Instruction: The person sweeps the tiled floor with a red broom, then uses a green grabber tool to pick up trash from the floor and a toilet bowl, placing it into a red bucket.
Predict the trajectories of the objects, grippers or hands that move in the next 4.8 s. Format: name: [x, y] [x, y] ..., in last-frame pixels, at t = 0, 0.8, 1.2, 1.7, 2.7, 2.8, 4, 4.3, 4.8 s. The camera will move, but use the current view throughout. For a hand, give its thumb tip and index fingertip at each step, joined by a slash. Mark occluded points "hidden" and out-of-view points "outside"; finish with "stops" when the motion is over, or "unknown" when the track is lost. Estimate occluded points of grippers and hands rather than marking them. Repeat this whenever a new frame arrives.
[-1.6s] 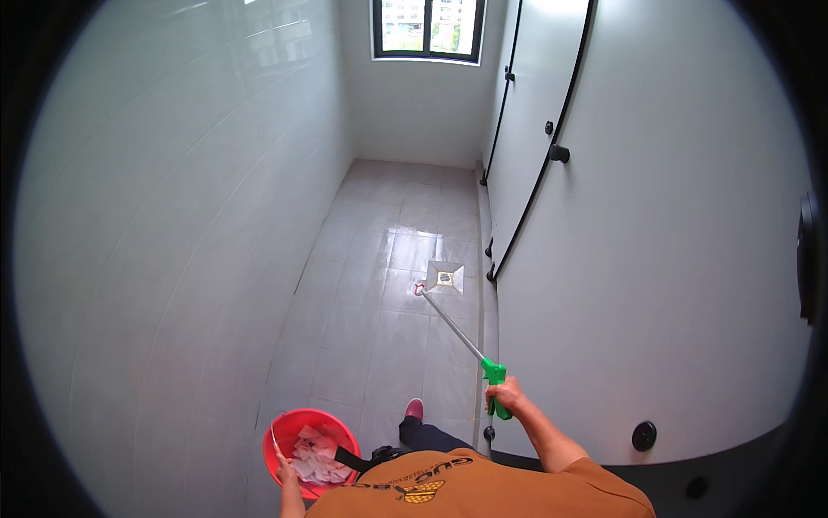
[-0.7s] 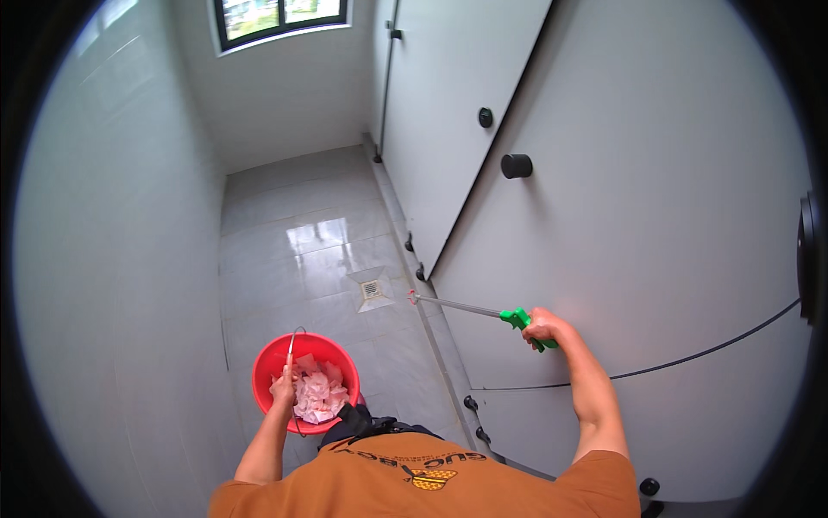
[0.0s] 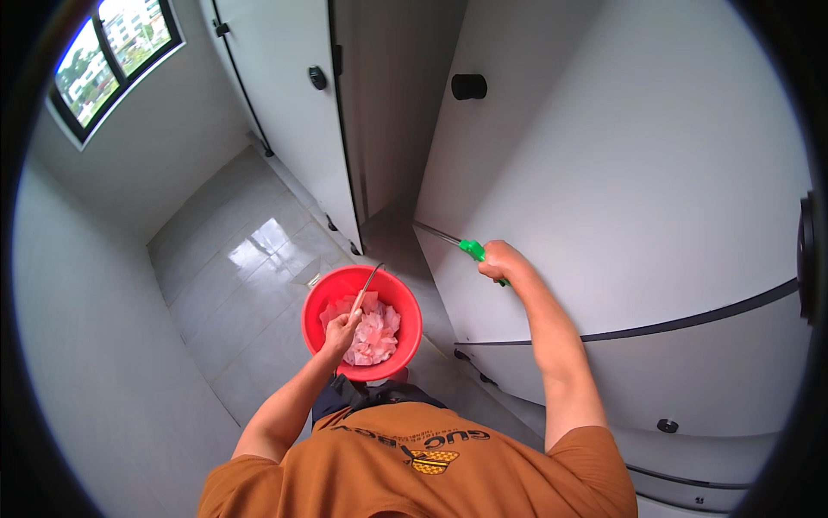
red plastic bucket: [362, 322] [480, 273] [570, 270] [593, 218] [565, 169] stops
green-handled grabber tool: [459, 242] [577, 253] [645, 276] [668, 236] [675, 170] [675, 170] [682, 167] [690, 153] [694, 127]
gray stall door with black knob: [576, 194] [669, 268] [712, 295] [729, 230] [702, 122] stops
large wad of pink and white tissue: hidden hidden [634, 221] [634, 221] [634, 221] [634, 221] [658, 146] [662, 135] [655, 111]
left hand: [359, 312]/[361, 324] [506, 267]/[501, 269] [594, 257]/[592, 261] [606, 201]/[603, 204] [566, 155]/[556, 149] [566, 153]/[556, 145] [570, 168]/[555, 162] [566, 171]/[551, 167] [572, 174]/[556, 170]
right hand: [489, 267]/[491, 271] [585, 292]/[586, 292] [645, 305]/[644, 306] [670, 256]/[669, 257] [682, 180]/[679, 182] [682, 179]/[679, 182] [693, 178]/[692, 180] [706, 163]/[706, 166] [717, 134]/[717, 137]

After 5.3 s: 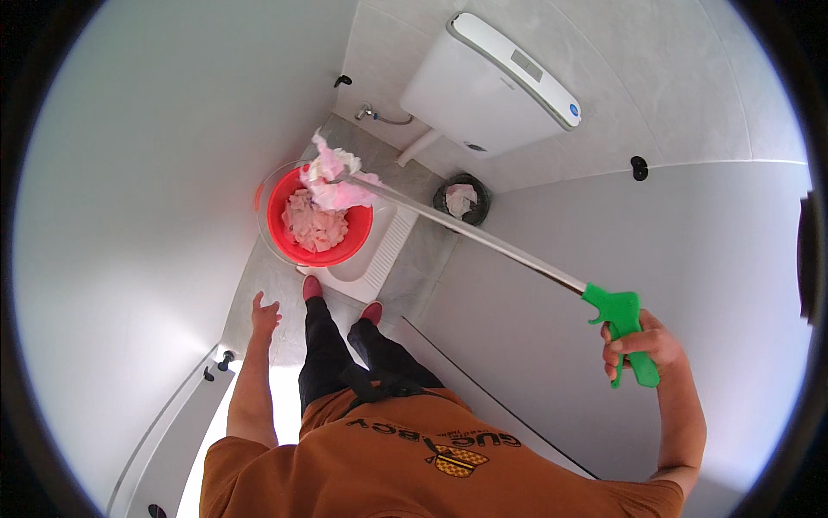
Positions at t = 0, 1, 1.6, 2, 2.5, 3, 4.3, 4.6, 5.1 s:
green-handled grabber tool: [505, 249] [550, 252] [524, 251] [499, 248] [493, 253] [500, 260] [491, 248] [511, 256] [540, 266]
large wad of pink and white tissue: [336, 180] [327, 220] stops
small wad of white tissue: [461, 201] [461, 201] [461, 201] [461, 201] [461, 201] [461, 201] [465, 195] [469, 195] [460, 174]
right hand: [614, 345]/[608, 334] [613, 330]/[610, 325] [541, 279]/[534, 279] [501, 268]/[494, 268] [490, 277]/[488, 278] [502, 297]/[501, 296] [491, 281]/[489, 281] [517, 302]/[516, 300] [570, 340]/[570, 339]

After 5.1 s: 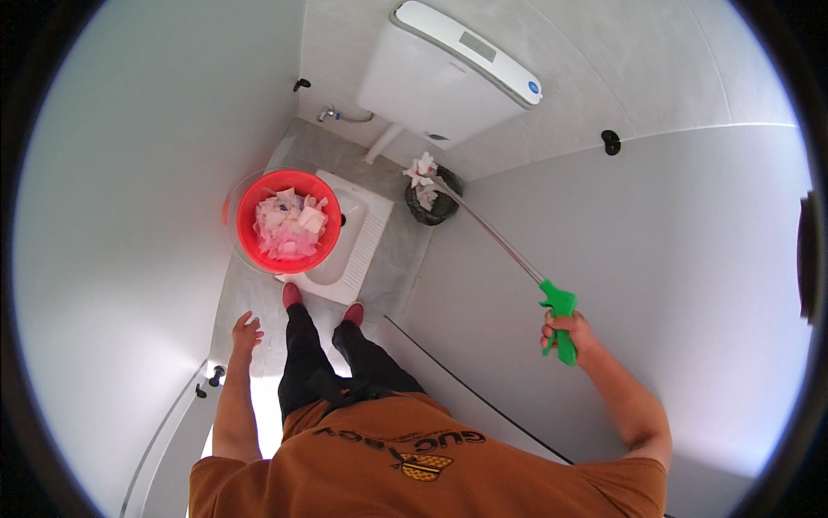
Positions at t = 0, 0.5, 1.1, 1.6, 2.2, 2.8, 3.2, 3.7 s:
green-handled grabber tool: [508, 249] [442, 261] [478, 244] [488, 243] [466, 241] [475, 246] [492, 252] [492, 246]
small wad of white tissue: [422, 170] [284, 185] [290, 248] stops
right hand: [549, 320]/[549, 319] [554, 349]/[546, 339] [554, 336]/[551, 331] [510, 286]/[506, 283] [467, 264]/[465, 265] [483, 289]/[483, 289] [508, 307]/[508, 307] [511, 307]/[512, 307]

